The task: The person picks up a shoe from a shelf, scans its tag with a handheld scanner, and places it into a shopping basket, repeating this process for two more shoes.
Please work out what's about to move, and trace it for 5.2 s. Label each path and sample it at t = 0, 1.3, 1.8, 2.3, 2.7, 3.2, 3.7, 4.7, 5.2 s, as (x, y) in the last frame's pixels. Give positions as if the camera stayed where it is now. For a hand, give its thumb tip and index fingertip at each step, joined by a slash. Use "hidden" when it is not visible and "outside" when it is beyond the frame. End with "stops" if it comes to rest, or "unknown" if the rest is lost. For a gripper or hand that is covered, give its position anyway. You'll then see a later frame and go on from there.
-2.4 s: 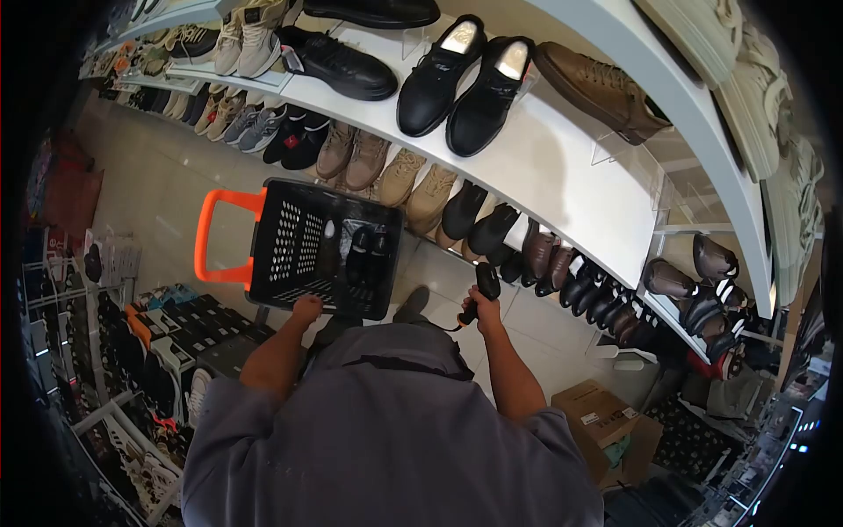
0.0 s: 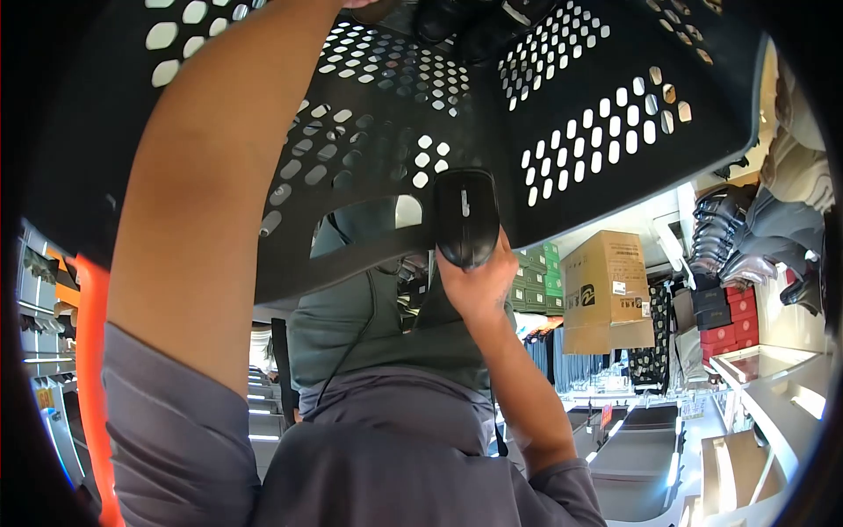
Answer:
black handheld barcode scanner: (466, 219) outside outside outside outside outside outside outside outside
right hand: (444, 244)/(466, 226) outside outside outside outside outside outside outside outside

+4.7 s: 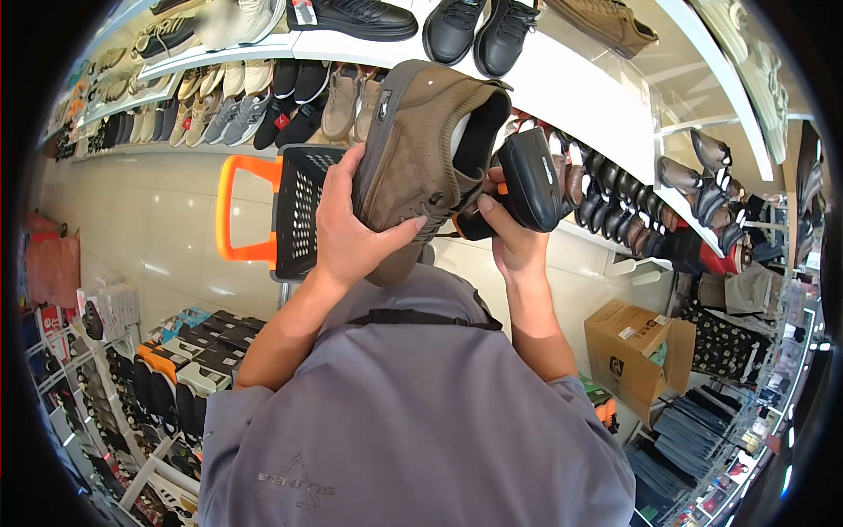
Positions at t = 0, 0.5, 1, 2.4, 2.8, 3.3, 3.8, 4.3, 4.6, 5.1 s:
black handheld barcode scanner: (527, 183) (553, 199) (556, 194) (524, 162) (555, 170) (550, 178) (565, 164) (532, 215) (531, 198) (527, 188)
brown lace-up shoe: (419, 161) (439, 183) (441, 184) (446, 174) (450, 176) (451, 187) (454, 184) (434, 214) (435, 235) (447, 248)
left hand: (410, 217)/(364, 146) (421, 226)/(384, 159) (408, 219)/(395, 156) (423, 192)/(416, 153) (425, 193)/(424, 156) (429, 200)/(424, 161) (429, 198)/(422, 159) (416, 211)/(432, 181) (431, 221)/(440, 189) (469, 230)/(488, 210)
right hand: (481, 202)/(495, 167) (502, 219)/(515, 184) (506, 211)/(515, 185) (488, 183)/(514, 162) (505, 187)/(517, 166) (508, 194)/(520, 171) (516, 179)/(534, 158) (515, 222)/(520, 180) (514, 234)/(515, 197) (506, 227)/(508, 195)

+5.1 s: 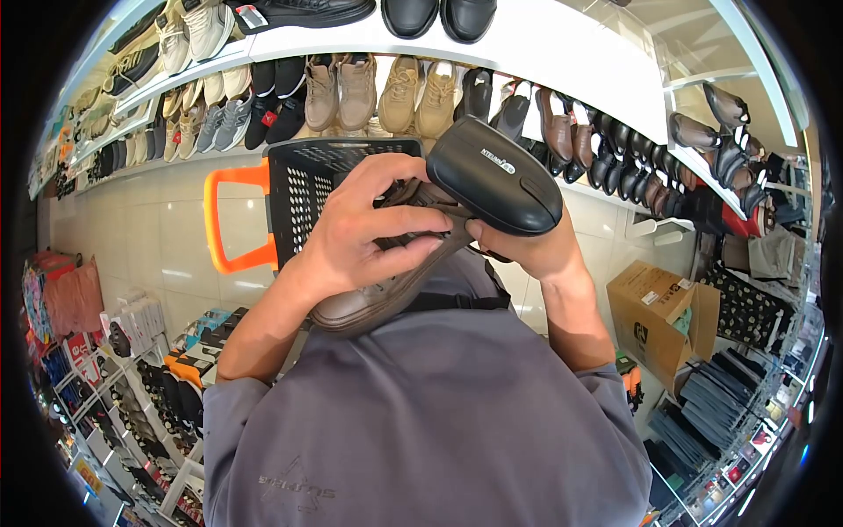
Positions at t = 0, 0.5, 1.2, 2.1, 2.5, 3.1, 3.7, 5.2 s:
black handheld barcode scanner: (494, 177) (488, 191) (464, 172) (476, 175) (501, 182) (516, 193) (536, 179) (523, 161)
brown lace-up shoe: (402, 261) (403, 264) (393, 264) (403, 264) (409, 251) (412, 249) (412, 235) (402, 236)
left hand: (427, 236)/(441, 214) (437, 217)/(442, 201) (433, 206)/(439, 197) (434, 219)/(433, 204) (425, 203)/(426, 168) (424, 189)/(430, 175) (401, 160)/(406, 161) (393, 178)/(405, 179)
right hand: (472, 228)/(472, 187) (476, 228)/(483, 191) (455, 217)/(466, 187) (472, 221)/(475, 188) (490, 231)/(494, 194) (503, 238)/(509, 203) (497, 211)/(512, 182) (468, 209)/(475, 167)

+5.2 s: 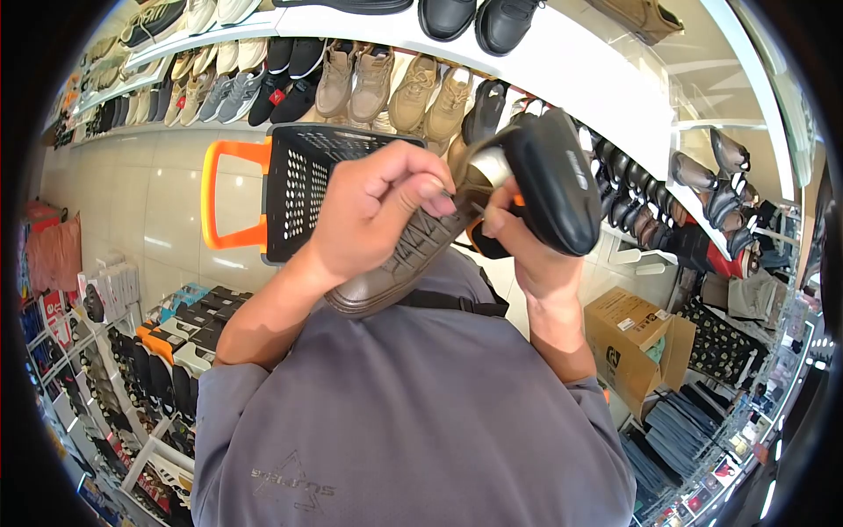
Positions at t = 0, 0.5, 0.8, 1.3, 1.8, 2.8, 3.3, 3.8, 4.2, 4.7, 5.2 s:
black handheld barcode scanner: (551, 183) (522, 168) (546, 157) (595, 165) (588, 169) (574, 203) (518, 174) (555, 198) stops
brown lace-up shoe: (425, 237) (422, 252) (420, 226) (423, 158) (438, 157) (456, 183) (442, 193) (456, 193) (481, 179) (482, 193) (470, 194)
left hand: (430, 178)/(439, 181) (457, 203)/(457, 194) (438, 166)/(444, 162) (326, 84)/(351, 89) (347, 102)/(367, 110) (439, 194)/(449, 148) (435, 186)/(444, 154) (442, 194)/(448, 151) (471, 202)/(477, 164) (467, 181)/(479, 161) (467, 166)/(474, 156)
right hand: (492, 219)/(505, 181) (475, 212)/(488, 169) (490, 200)/(501, 171) (545, 191)/(562, 153) (540, 194)/(555, 162) (519, 221)/(540, 182) (492, 213)/(501, 184) (517, 233)/(521, 192) (506, 232)/(516, 199) (509, 235)/(520, 202) (513, 236)/(521, 196)

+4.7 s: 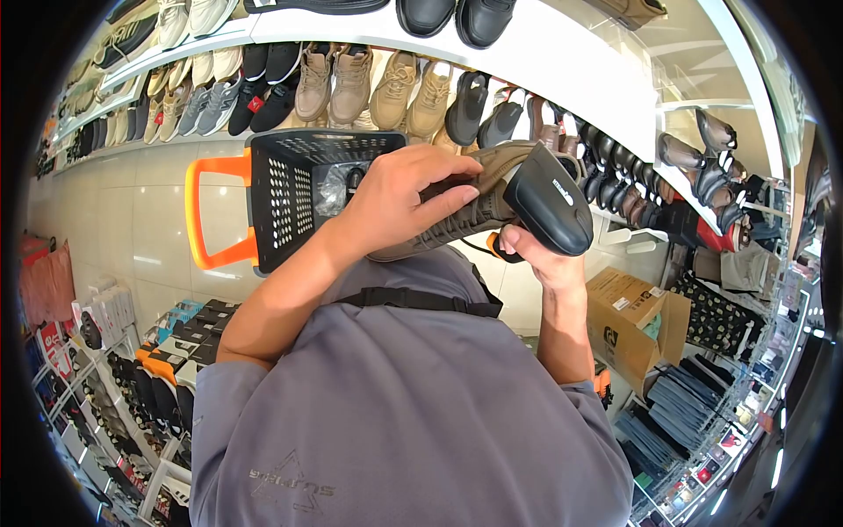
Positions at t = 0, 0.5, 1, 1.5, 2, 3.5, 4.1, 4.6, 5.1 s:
black handheld barcode scanner: (547, 202) (547, 201) (545, 196) (541, 198) (541, 200) (527, 220) (513, 224) (467, 233) (475, 226)
brown lace-up shoe: (477, 195) (463, 197) (469, 191) (479, 167) (481, 171) (434, 213) (428, 213) (411, 214) (400, 232)
left hand: (461, 184)/(472, 163) (460, 168)/(466, 157) (458, 174)/(461, 146) (470, 206)/(475, 192) (473, 199)/(479, 176) (394, 234)/(401, 185) (398, 263)/(391, 178) (375, 274)/(372, 189) (353, 265)/(350, 204)
right hand: (506, 234)/(515, 201) (509, 235)/(515, 195) (507, 228)/(514, 191) (504, 231)/(509, 196) (504, 231)/(509, 196) (487, 251)/(497, 214) (471, 257)/(482, 221) (440, 272)/(451, 236) (449, 257)/(453, 242)

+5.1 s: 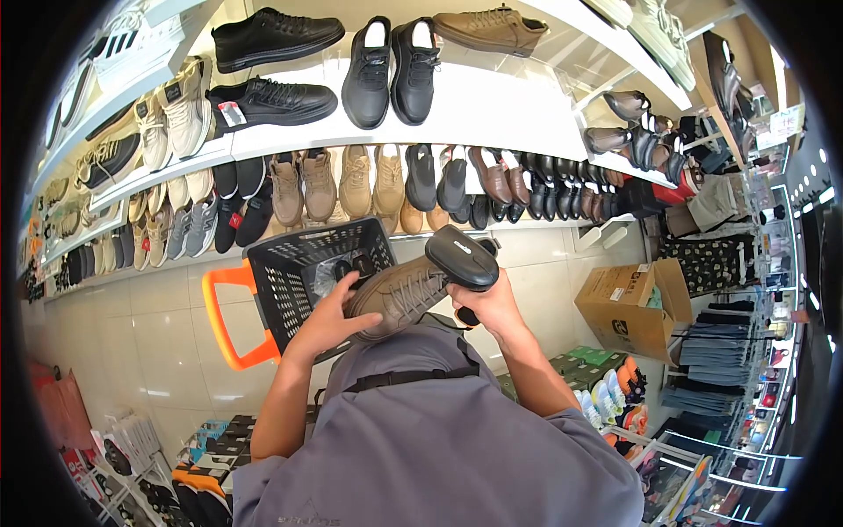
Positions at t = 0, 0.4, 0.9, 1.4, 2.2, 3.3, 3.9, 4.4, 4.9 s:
black handheld barcode scanner: (462, 260) (492, 212) (553, 132) (543, 94) (528, 88) (461, 220) (448, 261) (383, 323) (390, 321)
brown lace-up shoe: (406, 290) (418, 245) (473, 153) (475, 113) (472, 107) (484, 106) (484, 106) hidden hidden
left hand: (378, 322)/(360, 277) (384, 279)/(375, 257) (442, 162)/(429, 147) (454, 113)/(425, 112) (457, 118)/(432, 119) (366, 330)/(366, 338) (369, 313)/(367, 316) (335, 320)/(333, 323) (349, 307)/(349, 309)
right hand: (452, 289)/(451, 277) (475, 242)/(478, 220) (537, 148)/(540, 129) (531, 102)/(532, 94) (520, 99)/(519, 89) (469, 233)/(466, 222) (454, 277)/(455, 271) (391, 331)/(390, 320) (397, 328)/(395, 313)

